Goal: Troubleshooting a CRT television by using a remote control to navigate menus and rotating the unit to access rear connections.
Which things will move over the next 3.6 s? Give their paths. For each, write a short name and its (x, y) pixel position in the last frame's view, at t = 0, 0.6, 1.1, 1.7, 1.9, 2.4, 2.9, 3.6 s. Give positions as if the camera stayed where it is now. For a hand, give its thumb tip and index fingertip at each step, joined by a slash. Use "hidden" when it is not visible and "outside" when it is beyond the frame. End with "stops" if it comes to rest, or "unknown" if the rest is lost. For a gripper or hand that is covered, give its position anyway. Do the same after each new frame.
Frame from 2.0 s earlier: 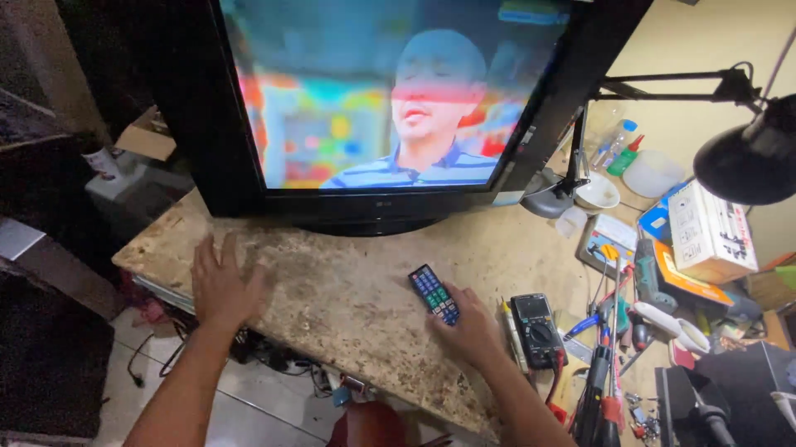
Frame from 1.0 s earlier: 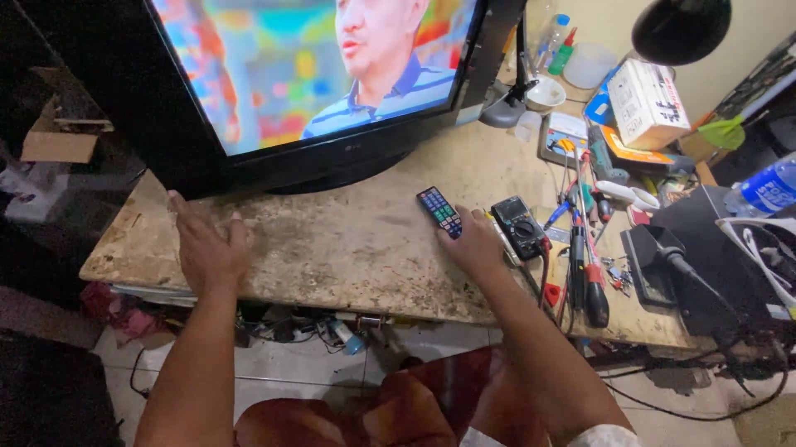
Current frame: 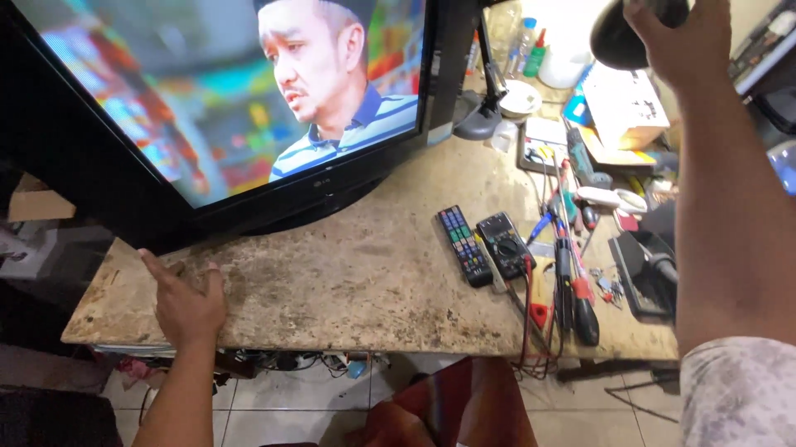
black swing-arm desk lamp: (632, 31) (564, 33) (575, 54) (588, 35) (596, 37) (578, 74) stops
left hand: (212, 267)/(139, 254) (207, 269)/(135, 254) (208, 269)/(140, 254) (215, 268)/(143, 254) (213, 269)/(140, 255) (209, 265)/(137, 253) (207, 270)/(136, 253) (208, 354)/(202, 359)
right hand: (635, 12)/outside outside (588, 23)/(619, 4) (577, 32)/outside (590, 37)/outside (519, 195)/(546, 164) (450, 272)/(452, 247) (435, 306)/(440, 284)

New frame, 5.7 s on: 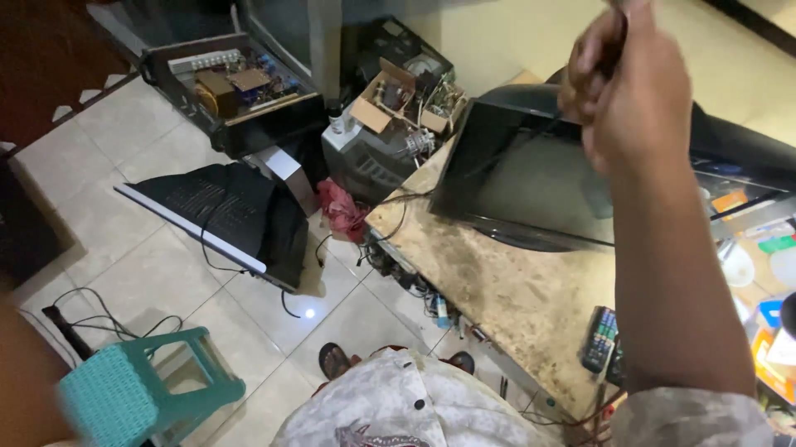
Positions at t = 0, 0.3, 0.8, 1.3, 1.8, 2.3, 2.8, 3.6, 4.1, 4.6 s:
black LG CRT television: (572, 168) (572, 168) (572, 168) (628, 154) (588, 164) (612, 195) (592, 209) stops
black power cord with plug: (603, 75) (438, 203) (442, 127) (460, 116) (481, 234) (563, 271) (314, 85) (305, 229) (364, 227) (376, 225)
right hand: outside/(594, 65) (565, 152)/(553, 184) (682, 141)/(725, 119) (779, 135)/outside (733, 82)/(754, 56) (749, 72)/(739, 91) (655, 312)/(638, 293) (408, 244)/(416, 240) (371, 236)/(358, 227) (395, 233)/(392, 225)

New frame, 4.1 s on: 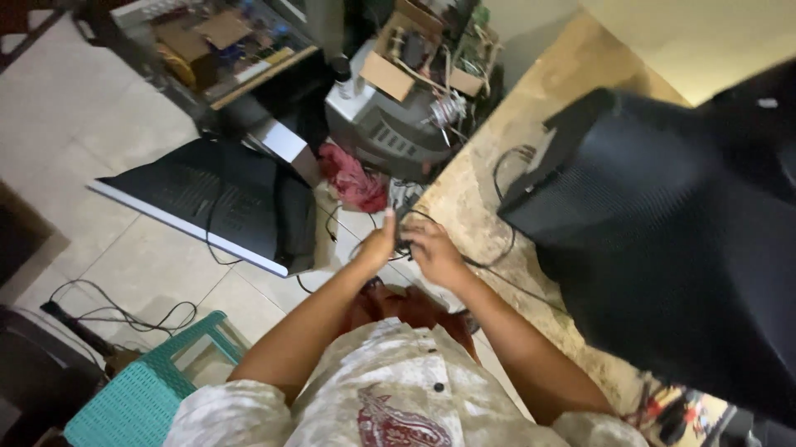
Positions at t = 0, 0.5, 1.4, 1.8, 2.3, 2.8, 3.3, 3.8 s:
black power cord with plug: (403, 236) (418, 234) (474, 252) (494, 258) (465, 206) (429, 225) (456, 253) (465, 298)
left hand: (389, 212)/(395, 250) (400, 219)/(402, 234) (360, 149)/(343, 137) (430, 258)/(453, 242) (416, 251)/(412, 244) (413, 214)/(414, 209) (391, 150)/(393, 146) (504, 183)/(507, 183)
right hand: (414, 250)/(398, 239) (439, 243)/(435, 233) outside (762, 316)/(764, 324) (476, 146)/(484, 144) (453, 215)/(454, 196) (483, 276)/(481, 266) (481, 315)/(486, 306)

